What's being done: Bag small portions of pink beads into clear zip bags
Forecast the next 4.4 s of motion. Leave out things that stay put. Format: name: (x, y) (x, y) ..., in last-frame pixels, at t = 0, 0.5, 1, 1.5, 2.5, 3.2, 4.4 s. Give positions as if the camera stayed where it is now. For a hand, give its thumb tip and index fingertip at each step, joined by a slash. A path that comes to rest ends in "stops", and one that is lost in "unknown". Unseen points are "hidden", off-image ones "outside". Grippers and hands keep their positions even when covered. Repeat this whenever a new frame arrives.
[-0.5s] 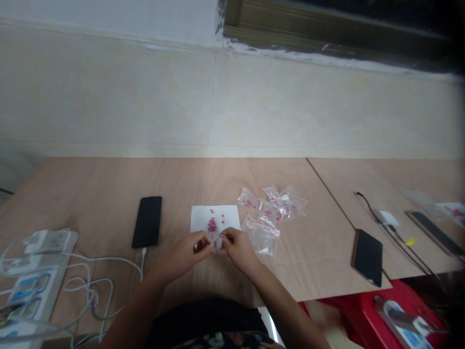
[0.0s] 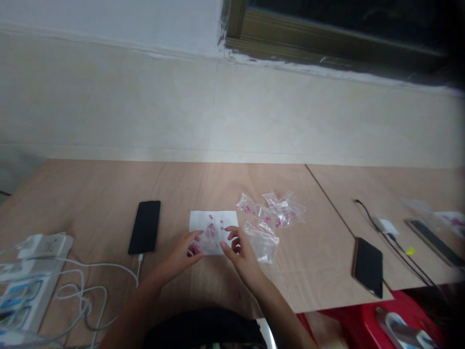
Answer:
small clear zip bag: (206, 243) (203, 241) (205, 236) (207, 233) (213, 234) (215, 234) (221, 247)
left hand: (203, 254)/(204, 234) (196, 252)/(198, 234) (198, 246)/(198, 228) (200, 240)/(204, 225) (204, 229)/(207, 221) (207, 227)/(206, 233) (213, 231)/(209, 237)
right hand: (221, 244)/(224, 233) (217, 239)/(215, 244) (218, 239)/(217, 246) (219, 240)/(218, 247) (224, 238)/(220, 224) (221, 231)/(222, 232) (223, 229)/(223, 232)

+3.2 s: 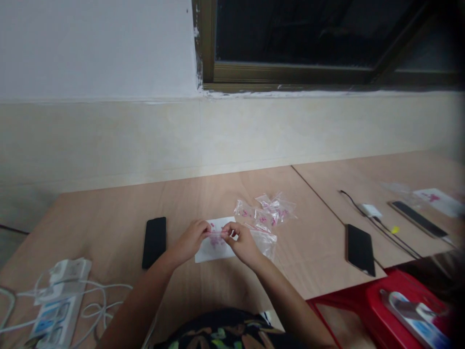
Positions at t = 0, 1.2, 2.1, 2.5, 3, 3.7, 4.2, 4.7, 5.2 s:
small clear zip bag: (217, 238) (222, 237) (223, 239) (222, 239) (220, 239) (260, 230) (257, 235) stops
small clear zip bag: (264, 218) (264, 218) (264, 218) (264, 218) (264, 218) (264, 218) (264, 218) (259, 216) (265, 207)
left hand: (210, 233)/(209, 238) (215, 235)/(212, 241) (213, 238)/(210, 248) (212, 236)/(208, 245) (215, 236)/(210, 245) (208, 232)/(205, 242) stops
right hand: (222, 235)/(223, 236) (223, 231)/(223, 235) (223, 232)/(223, 239) (224, 229)/(226, 237) (222, 231)/(222, 237) (273, 225)/(270, 220) unknown

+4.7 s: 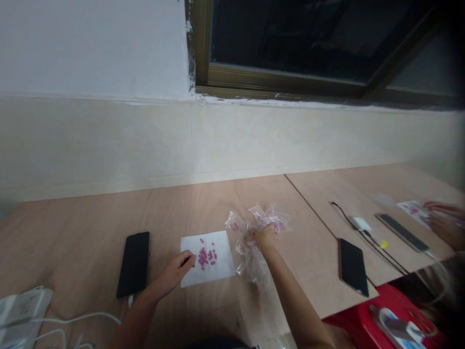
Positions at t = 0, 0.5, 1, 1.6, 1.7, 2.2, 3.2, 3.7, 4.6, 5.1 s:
small clear zip bag: (254, 232) (261, 224) (222, 238) (203, 256) (201, 260) (206, 275) (207, 275) (204, 275) (200, 267) (197, 273)
left hand: (197, 257)/(193, 268) (197, 257)/(193, 269) (204, 255)/(203, 248) (203, 265)/(195, 272) (206, 269)/(197, 276) (209, 275)/(208, 284) (211, 277)/(212, 284) (208, 273)/(200, 286) (196, 267)/(203, 253) (202, 281)/(207, 254)
right hand: (255, 232)/(265, 226) (272, 215)/(279, 209) (223, 240)/(227, 233) (208, 258)/(211, 257) (206, 261)/(208, 265) (205, 271)/(210, 273) (205, 269)/(210, 272) (206, 272)/(210, 273) (207, 272)/(212, 278) (210, 268)/(207, 271)

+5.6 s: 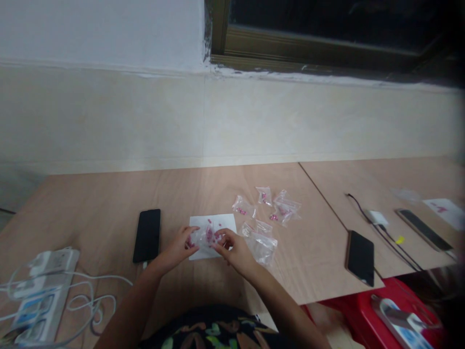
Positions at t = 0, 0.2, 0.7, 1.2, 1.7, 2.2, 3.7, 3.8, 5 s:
small clear zip bag: (204, 238) (202, 240) (200, 238) (202, 235) (214, 243) (215, 245) (224, 254) (223, 253) (270, 229)
left hand: (198, 247)/(201, 231) (196, 247)/(198, 232) (194, 246)/(195, 229) (197, 243)/(197, 226) (196, 236)/(196, 228) (208, 232)/(207, 236) (211, 237)/(205, 246) (209, 236)/(202, 246) (208, 243)/(207, 249)
right hand: (214, 245)/(216, 237) (210, 243)/(212, 244) (211, 243)/(214, 244) (212, 242)/(214, 244) (220, 231)/(224, 226) (219, 230)/(220, 231) (219, 234)/(225, 236) (219, 233)/(225, 236) (236, 200)/(242, 201)

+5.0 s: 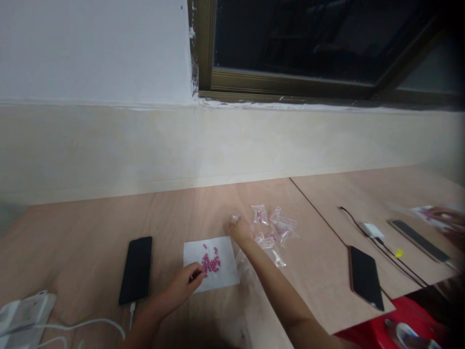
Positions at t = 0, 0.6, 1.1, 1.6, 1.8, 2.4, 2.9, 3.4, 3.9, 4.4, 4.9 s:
small clear zip bag: (235, 223) (240, 227) (244, 225) (247, 233) (228, 250) (209, 276) (210, 261) (203, 266) (198, 264) (200, 263) (202, 264)
left hand: (205, 275)/(203, 283) (153, 255)/(141, 246) (150, 256)/(145, 244) unknown
right hand: (233, 222)/(239, 222) (238, 229)/(237, 230) (248, 222)/(245, 226) (244, 227)/(246, 234) (231, 241)/(235, 248) (208, 285)/(211, 287) (213, 266)/(214, 267) (210, 255)/(213, 263) (208, 269)/(209, 268) (210, 271)/(213, 274) (210, 270)/(213, 274)

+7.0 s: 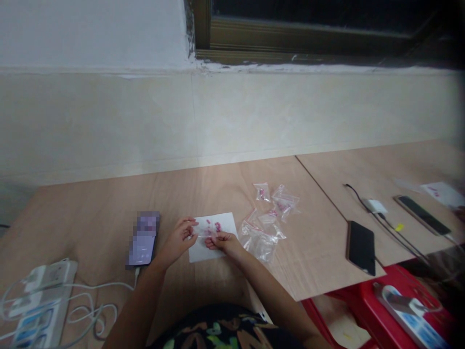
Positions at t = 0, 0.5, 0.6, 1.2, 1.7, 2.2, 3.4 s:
small clear zip bag: (203, 231) (204, 232) (202, 229) (208, 246) (213, 251) (217, 248) (257, 238)
left hand: (197, 235)/(199, 227) (197, 234)/(200, 226) (195, 236)/(197, 226) (202, 234)/(204, 234) (208, 235)/(206, 242) (206, 234)/(203, 241) (195, 232)/(196, 240)
right hand: (212, 239)/(209, 240) (211, 238)/(209, 238) (214, 236)/(210, 233) (217, 238)/(216, 229) (216, 232)/(220, 236) (213, 234)/(216, 237) unknown

